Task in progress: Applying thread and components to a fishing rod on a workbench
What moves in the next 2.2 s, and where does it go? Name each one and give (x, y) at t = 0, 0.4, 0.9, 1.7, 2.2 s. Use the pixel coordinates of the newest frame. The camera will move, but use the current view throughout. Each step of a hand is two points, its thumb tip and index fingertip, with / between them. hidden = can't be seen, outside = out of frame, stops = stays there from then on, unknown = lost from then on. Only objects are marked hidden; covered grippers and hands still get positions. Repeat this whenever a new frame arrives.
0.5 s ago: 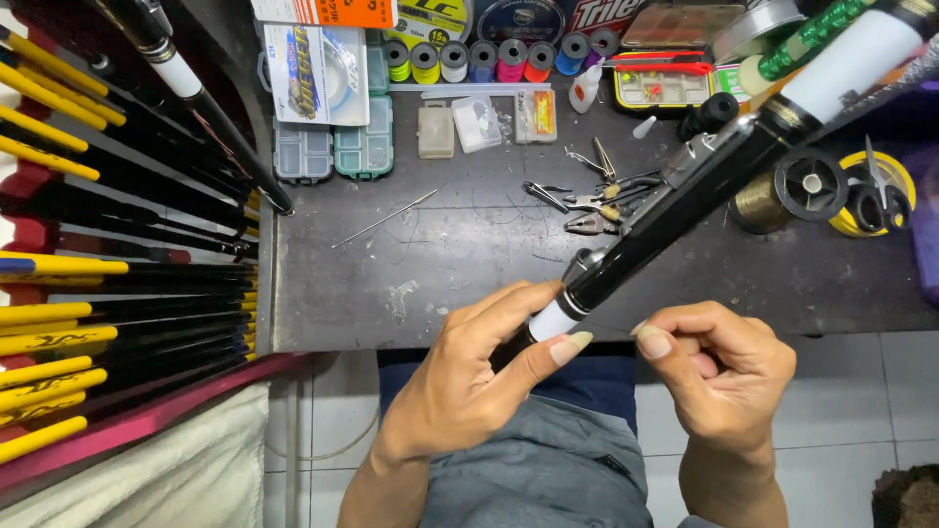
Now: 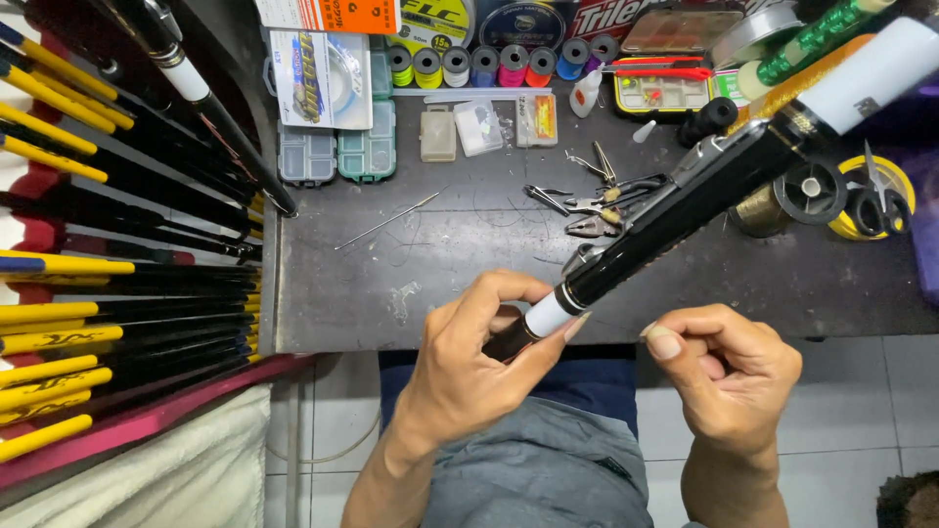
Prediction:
black and white fishing rod: (704, 194) (675, 183) (675, 177) (685, 187) (683, 187)
left hand: (573, 326)/(549, 297) (560, 329)/(560, 298) (565, 331)/(553, 296) (575, 335)/(576, 295) (556, 328)/(582, 298)

